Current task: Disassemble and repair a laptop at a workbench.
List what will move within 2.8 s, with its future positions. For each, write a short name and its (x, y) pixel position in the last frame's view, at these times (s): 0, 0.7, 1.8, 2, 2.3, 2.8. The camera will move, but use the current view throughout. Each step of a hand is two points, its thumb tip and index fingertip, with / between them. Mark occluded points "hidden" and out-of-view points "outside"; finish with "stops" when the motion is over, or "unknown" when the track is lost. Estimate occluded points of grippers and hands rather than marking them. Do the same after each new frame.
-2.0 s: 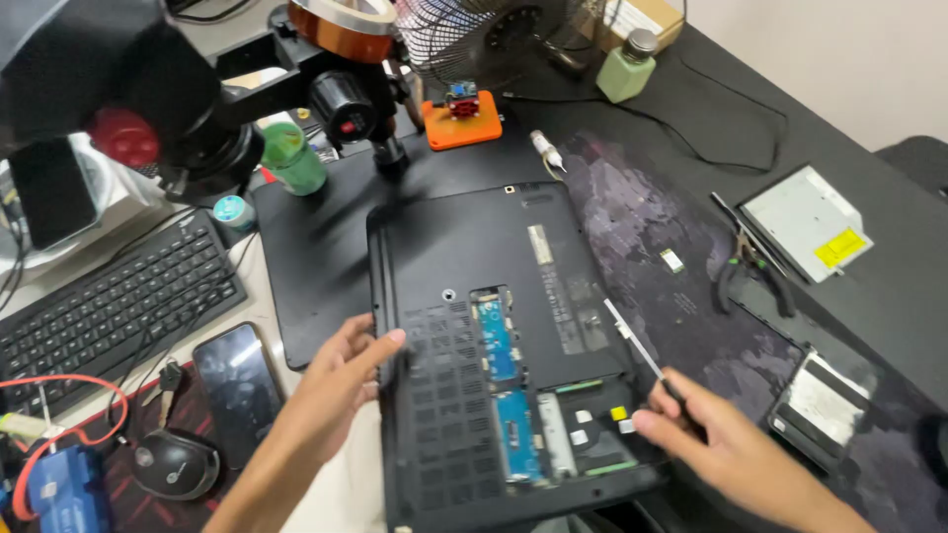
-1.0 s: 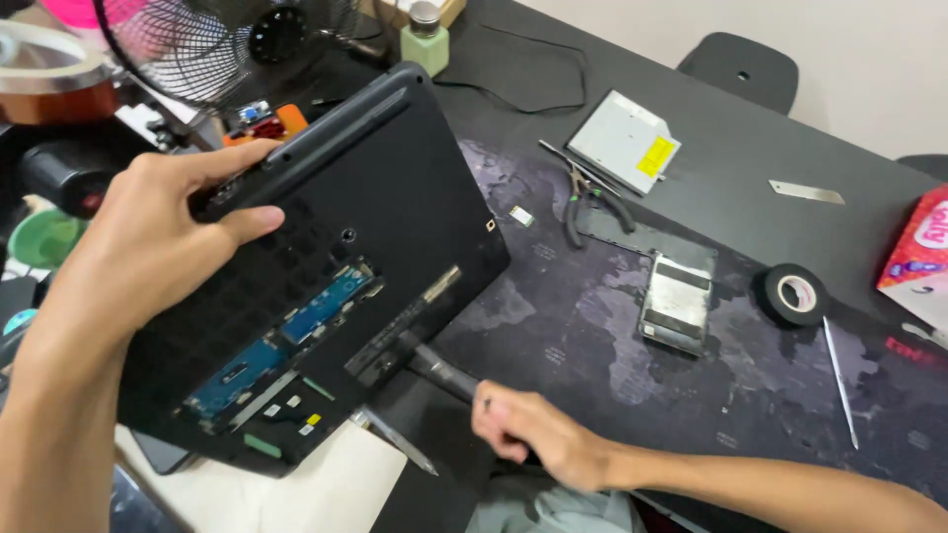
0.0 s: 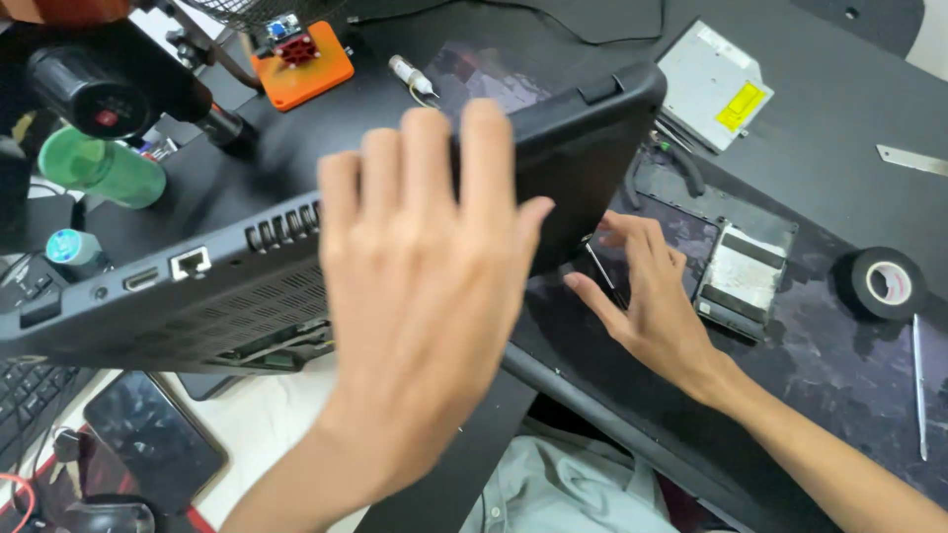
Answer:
black laptop: (318, 259) (527, 237) (360, 299) (335, 291) (356, 288) (363, 288)
silver metal pry tool: (918, 385) outside (717, 226) (624, 289) (593, 303) hidden
left hand: (535, 209)/(474, 142) (632, 170)/(661, 143) (635, 229)/(620, 149) (622, 231)/(579, 207) (589, 208)/(556, 198) (589, 215)/(562, 196)
right hand: (571, 286)/(598, 221) (907, 327)/(933, 303) (703, 238)/(670, 230) (623, 299)/(596, 283) (597, 297)/(593, 270) (608, 283)/(606, 265)

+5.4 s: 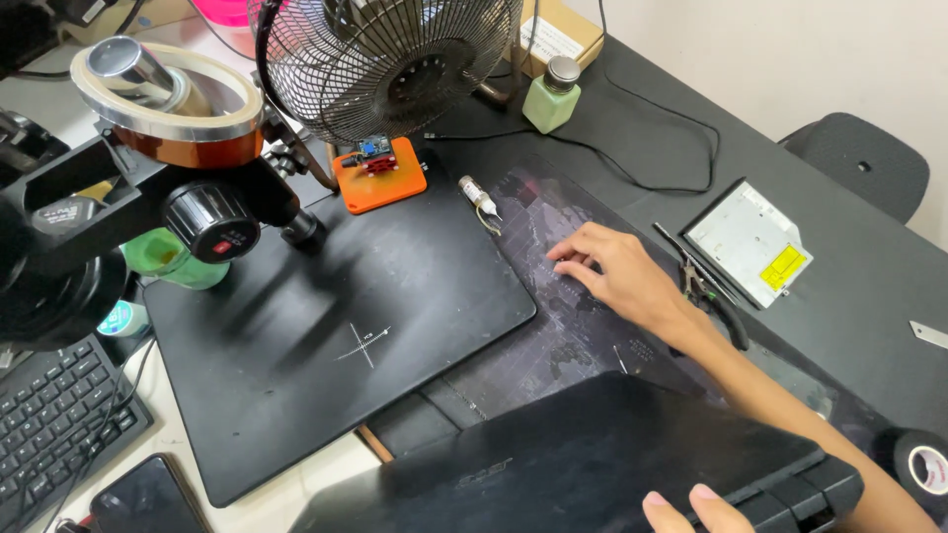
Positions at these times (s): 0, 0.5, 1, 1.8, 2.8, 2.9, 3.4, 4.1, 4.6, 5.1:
black laptop: hidden hidden (563, 481) (441, 453) (445, 462) (447, 453) (434, 459) (421, 482) (440, 468) (445, 482)
silver metal pry tool: hidden hidden hidden hidden (776, 397) (830, 329) (845, 214) (927, 158) (851, 216) (780, 121)
right hand: (559, 271)/(554, 256) (593, 238)/(587, 225) (585, 252)/(577, 237) (617, 462)/(624, 433) (772, 461)/(753, 432) (782, 435)/(756, 398) (829, 226)/(845, 230) (752, 270)/(739, 255) (739, 279)/(733, 268) (710, 254)/(693, 246)

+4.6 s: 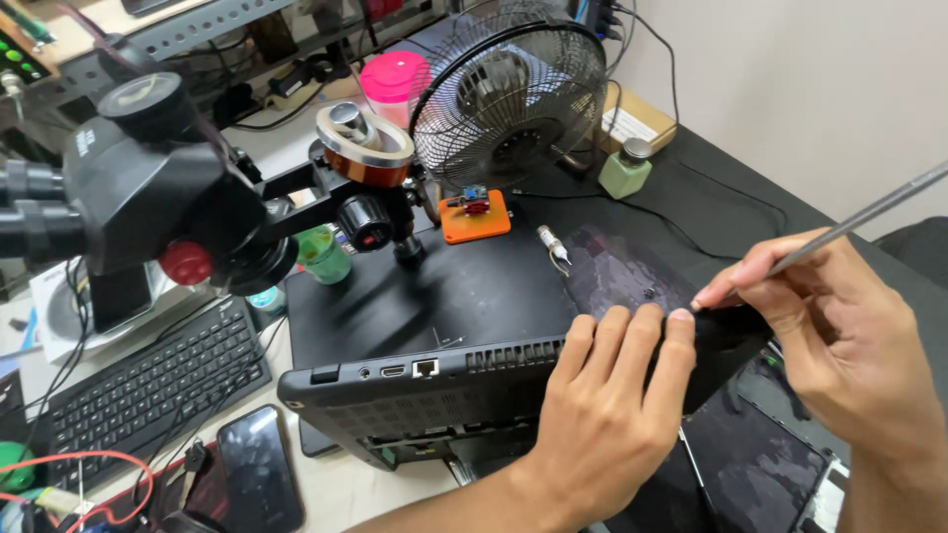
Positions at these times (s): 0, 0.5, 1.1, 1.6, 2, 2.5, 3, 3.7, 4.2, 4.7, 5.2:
black laptop: (511, 388) (515, 394) (518, 395) (517, 386) (505, 392) (500, 380) (497, 373) (509, 383) (494, 386) (479, 388) (489, 393)
silver metal pry tool: (837, 232) (783, 165) (742, 191) (797, 264) (834, 186) (756, 185) (727, 195) (924, 324) (708, 232) (661, 197) (592, 191)
left hand: (671, 372)/(674, 309) (676, 376)/(676, 314) (673, 367)/(669, 313) (673, 357)/(656, 308) (683, 366)/(662, 312) (679, 358)/(659, 305) (667, 353)/(649, 295) (591, 387)/(621, 319) (497, 381)/(483, 330) (492, 376)/(472, 331) (496, 383)/(476, 338)
right hand: (754, 278)/(750, 270) (732, 260)/(721, 255) (725, 259)/(723, 247) (713, 287)/(712, 283) (707, 296)/(711, 300) (683, 295)/(693, 292) (671, 276)/(673, 280) (853, 311)/(878, 303) (587, 300)/(602, 289) (569, 284)/(577, 273) (550, 279)/(559, 265)

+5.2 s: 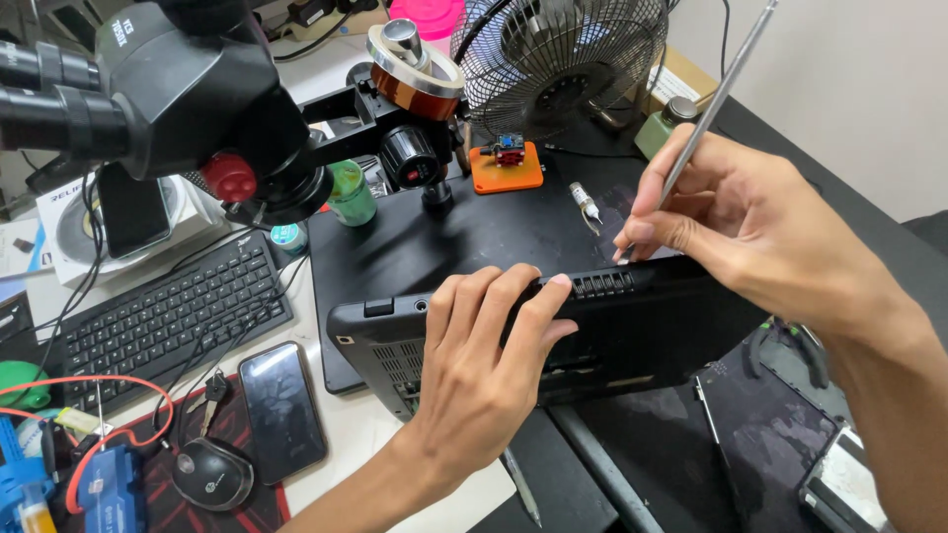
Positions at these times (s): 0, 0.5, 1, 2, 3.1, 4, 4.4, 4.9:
black laptop: (563, 338) (562, 337) (549, 335) (550, 340) (532, 366) (554, 358) (572, 361) (596, 355)
silver metal pry tool: (699, 130) (680, 139) (662, 140) (511, 142) (397, 174) (355, 186) (371, 183) (680, 251)
left hand: (567, 329)/(557, 279) (570, 335)/(559, 284) (435, 345)/(417, 286) (433, 345)/(417, 289) (444, 371)/(330, 335) (443, 370)/(340, 340) (440, 376)/(336, 348) (440, 364)/(343, 343)
right hand: (635, 226)/(647, 211) (628, 225)/(635, 215) (599, 225)/(610, 214) (476, 243)/(483, 230) (353, 307)/(362, 286) (331, 290)/(345, 276) (336, 320)/(340, 299) (861, 224)/(793, 230)

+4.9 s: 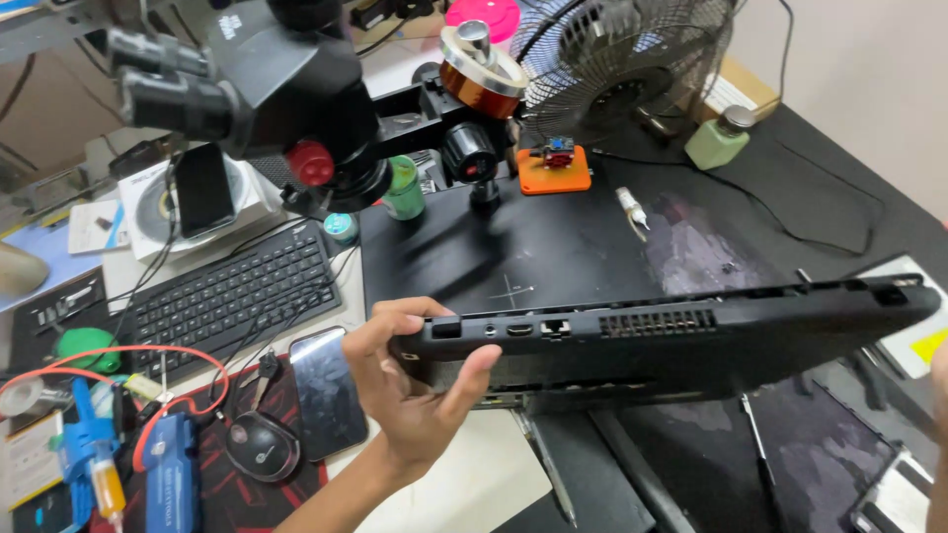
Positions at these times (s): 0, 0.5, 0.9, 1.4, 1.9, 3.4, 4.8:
black laptop: (652, 348) (618, 319) (605, 307) (572, 310) (559, 326) (558, 300) (580, 299)
silver metal pry tool: (739, 250) (939, 305) (860, 309) (797, 279) (742, 284) hidden (768, 389)
left hand: (494, 350)/(407, 324) (464, 303)/(401, 296) (471, 269)/(409, 263) (456, 243)/(401, 235) (431, 243)/(396, 235) (683, 409)/(730, 339) (708, 400)/(735, 314)
right hand: (928, 230)/(853, 235) (915, 347)/(859, 361) (840, 345)/(799, 354) (787, 302)/(762, 322) (739, 302)/(702, 306) (809, 384)/(787, 377) (775, 401)/(771, 388)

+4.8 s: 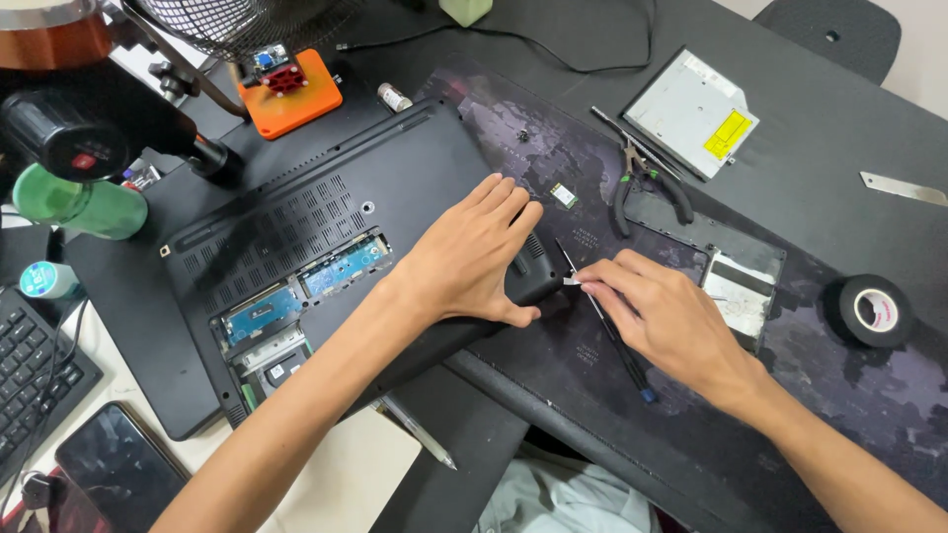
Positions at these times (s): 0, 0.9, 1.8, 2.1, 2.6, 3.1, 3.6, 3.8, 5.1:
black laptop: (360, 266) (366, 272) (381, 266) (389, 273) (383, 261) (408, 239) (383, 244) (374, 256) (368, 231)
silver metal pry tool: (581, 280) (606, 266) hidden hidden hidden hidden (631, 293) (632, 286) hidden
left hand: (532, 314)/(526, 215) (532, 324)/(524, 215) (537, 341)/(514, 226) (456, 394)/(408, 262) (433, 391)/(383, 271) (377, 414)/(288, 316) (251, 420)/(205, 409) (255, 421)/(206, 402) (290, 470)/(235, 399)
right hand: (588, 292)/(584, 277) (612, 283)/(610, 260) (562, 212)/(533, 213) (562, 231)/(545, 207) (562, 225)/(550, 197) (563, 217)/(549, 183) (569, 203)/(563, 163) (561, 210)/(560, 188) (567, 217)/(565, 192)

